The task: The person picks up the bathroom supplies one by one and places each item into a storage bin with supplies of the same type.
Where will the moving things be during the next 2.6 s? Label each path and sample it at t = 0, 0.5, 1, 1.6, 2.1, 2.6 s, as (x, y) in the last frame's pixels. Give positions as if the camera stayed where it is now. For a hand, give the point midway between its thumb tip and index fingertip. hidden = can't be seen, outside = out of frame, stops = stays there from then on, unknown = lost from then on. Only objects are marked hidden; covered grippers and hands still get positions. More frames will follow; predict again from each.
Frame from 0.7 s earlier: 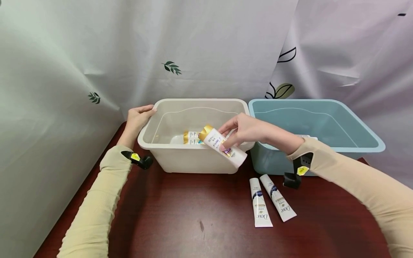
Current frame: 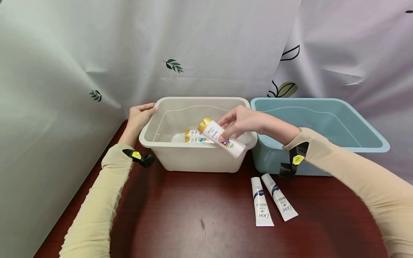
white shampoo bottle with gold cap and purple label: (222, 138) (219, 133) (216, 130) (212, 126) (210, 122) (208, 119)
right hand: (216, 134) (213, 129) (209, 127) (205, 122) (202, 118) (201, 116)

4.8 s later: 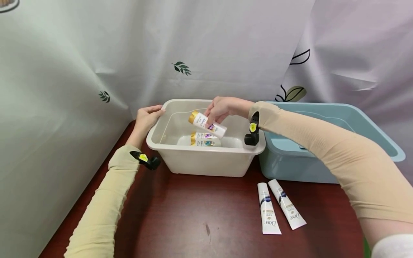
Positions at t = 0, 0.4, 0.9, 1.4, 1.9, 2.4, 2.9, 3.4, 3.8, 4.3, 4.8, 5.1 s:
white shampoo bottle with gold cap and purple label: (208, 125) (208, 125) (206, 126) (205, 127) (205, 127) (205, 129) (204, 131) (204, 132) (204, 133) (204, 135) stops
right hand: (202, 123) (201, 124) (200, 125) (199, 126) (200, 127) (200, 129) (199, 130) (199, 132) (199, 133) (199, 134) (199, 136) (199, 138)

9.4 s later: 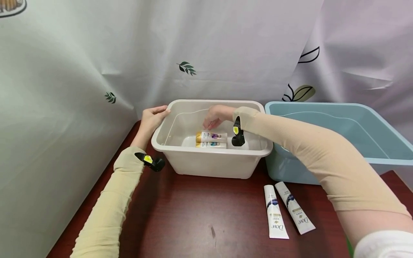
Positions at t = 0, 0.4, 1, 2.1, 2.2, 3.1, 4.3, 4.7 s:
right hand: (200, 128) (203, 125) (207, 123) (212, 122) (212, 122) (218, 123) (232, 130) (237, 130)

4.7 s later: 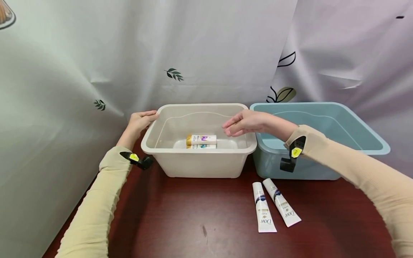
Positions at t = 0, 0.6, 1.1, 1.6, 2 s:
left hand: (153, 112) (152, 114) (150, 115) (148, 115) (143, 112)
right hand: (223, 130) (230, 133) (236, 133) (239, 134) (242, 132)

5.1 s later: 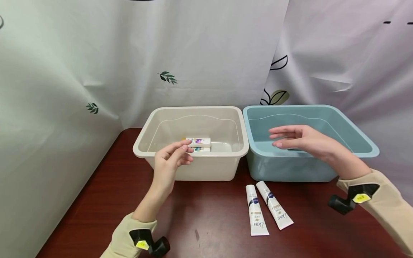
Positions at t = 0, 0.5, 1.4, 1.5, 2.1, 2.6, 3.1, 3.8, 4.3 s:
left hand: (186, 145) (207, 160) (231, 175) (233, 176) (237, 180) (241, 187) (243, 192) stops
right hand: (273, 139) (278, 138) (286, 139) (287, 139) (296, 136) (305, 134) (313, 132) (320, 128) (330, 125)

